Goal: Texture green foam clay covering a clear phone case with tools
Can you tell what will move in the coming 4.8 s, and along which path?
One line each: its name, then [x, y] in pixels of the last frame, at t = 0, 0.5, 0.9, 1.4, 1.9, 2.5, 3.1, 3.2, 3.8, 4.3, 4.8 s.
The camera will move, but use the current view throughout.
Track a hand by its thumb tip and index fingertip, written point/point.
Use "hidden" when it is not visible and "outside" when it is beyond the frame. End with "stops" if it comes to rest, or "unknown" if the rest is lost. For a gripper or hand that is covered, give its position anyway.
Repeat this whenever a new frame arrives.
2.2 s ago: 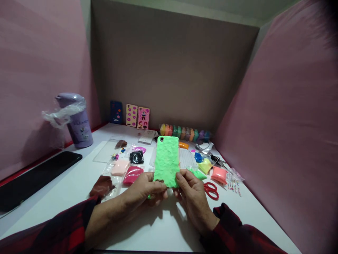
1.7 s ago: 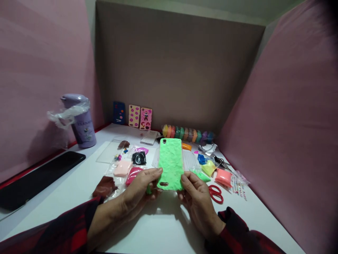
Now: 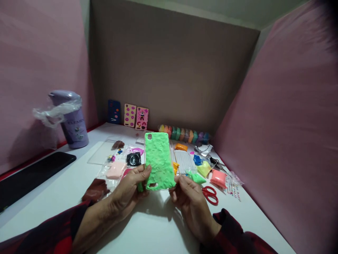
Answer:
phone case covered in green foam clay: [159, 162] [160, 161] [154, 165] [150, 166] [151, 167] [156, 171] [158, 174] [158, 174] [156, 171] stops
left hand: [156, 166]/[161, 168] [157, 165]/[159, 168] [162, 173]/[165, 171] [166, 182]/[166, 171] [167, 183]/[166, 171] [170, 191]/[171, 178] [170, 197]/[172, 183] [170, 198]/[172, 184] [168, 193]/[169, 180] [168, 194]/[170, 182] [169, 192]/[170, 178]
right hand: [179, 175]/[175, 182] [175, 177]/[177, 188] [174, 178]/[177, 191] [171, 180]/[172, 192] [171, 179]/[172, 193] [172, 180]/[173, 190] [170, 182]/[174, 191] [170, 183]/[174, 190] [169, 189]/[172, 188] [171, 181]/[171, 188] [172, 180]/[173, 191]

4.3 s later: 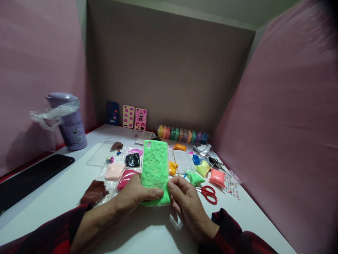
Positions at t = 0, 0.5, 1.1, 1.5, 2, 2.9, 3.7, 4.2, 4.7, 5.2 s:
left hand: [166, 195]/[169, 182] [167, 192]/[169, 179] [167, 194]/[170, 182] [166, 194]/[169, 181] [168, 197]/[170, 184] [167, 195]/[170, 182] [166, 193]/[168, 181] [165, 193]/[166, 181] [162, 187]/[163, 180] [163, 191]/[165, 179]
right hand: [169, 181]/[170, 189] [171, 180]/[172, 191] [169, 182]/[171, 190] [168, 185]/[169, 191] [167, 183]/[169, 191] [170, 180]/[173, 192] [169, 183]/[170, 192] [165, 187]/[169, 196] [165, 190]/[167, 194] [166, 186]/[169, 197]

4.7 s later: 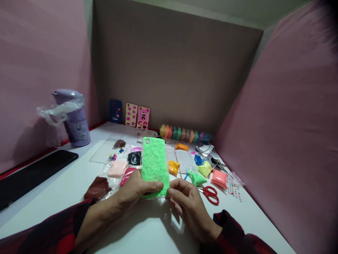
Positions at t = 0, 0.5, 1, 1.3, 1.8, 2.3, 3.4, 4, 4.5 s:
left hand: [165, 185]/[165, 178] [166, 190]/[168, 178] [165, 183]/[166, 172] [166, 184]/[167, 175] [166, 187]/[167, 175] [166, 186]/[167, 176] [167, 188]/[168, 177] [165, 177]/[166, 176] [164, 176]/[164, 174]
right hand: [167, 188]/[169, 193] [169, 185]/[171, 195] [169, 185]/[170, 194] [170, 184]/[172, 194] [170, 182]/[172, 195] [169, 182]/[170, 195] [172, 180]/[172, 195] [165, 189]/[169, 196] [165, 186]/[167, 194]

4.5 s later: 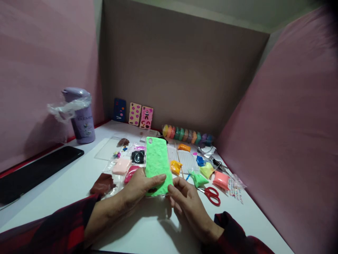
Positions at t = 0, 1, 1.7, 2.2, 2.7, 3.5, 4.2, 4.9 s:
phone case covered in green foam clay: [158, 167] [158, 167] [159, 166] [158, 166] [157, 165] [158, 166] [159, 166] [161, 178]
left hand: [168, 175]/[168, 173] [167, 175]/[166, 174] [169, 176]/[169, 174] [167, 175]/[167, 174] [167, 175]/[166, 174] [168, 174]/[169, 172] [169, 177]/[172, 172] [174, 176]/[176, 163]
right hand: [169, 185]/[170, 192] [166, 186]/[167, 185] [168, 184]/[167, 183] [167, 189]/[167, 183] [171, 183]/[169, 182] [174, 180]/[172, 185] [173, 181]/[173, 190] [174, 175]/[172, 181]

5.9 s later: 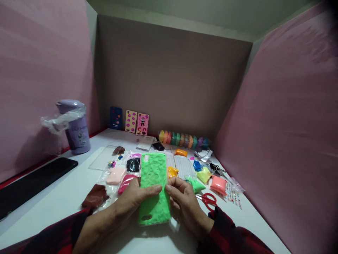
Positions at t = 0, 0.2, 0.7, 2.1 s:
left hand: [164, 186]/[164, 181] [164, 188]/[163, 182] [161, 173]/[166, 164] [153, 171]/[156, 159]
right hand: [166, 185]/[168, 192] [167, 182]/[167, 191] [172, 176]/[170, 185] [180, 173]/[179, 174]

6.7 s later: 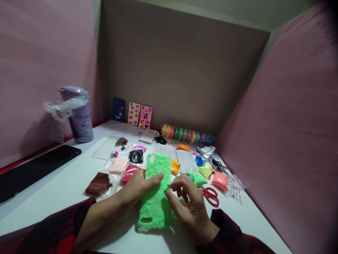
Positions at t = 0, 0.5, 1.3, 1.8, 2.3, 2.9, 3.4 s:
right hand: [170, 192]/[172, 194] [174, 187]/[176, 195] [175, 188]/[172, 188] [175, 182]/[175, 184] [169, 183]/[170, 187] [168, 184]/[171, 191] [171, 183]/[171, 190]

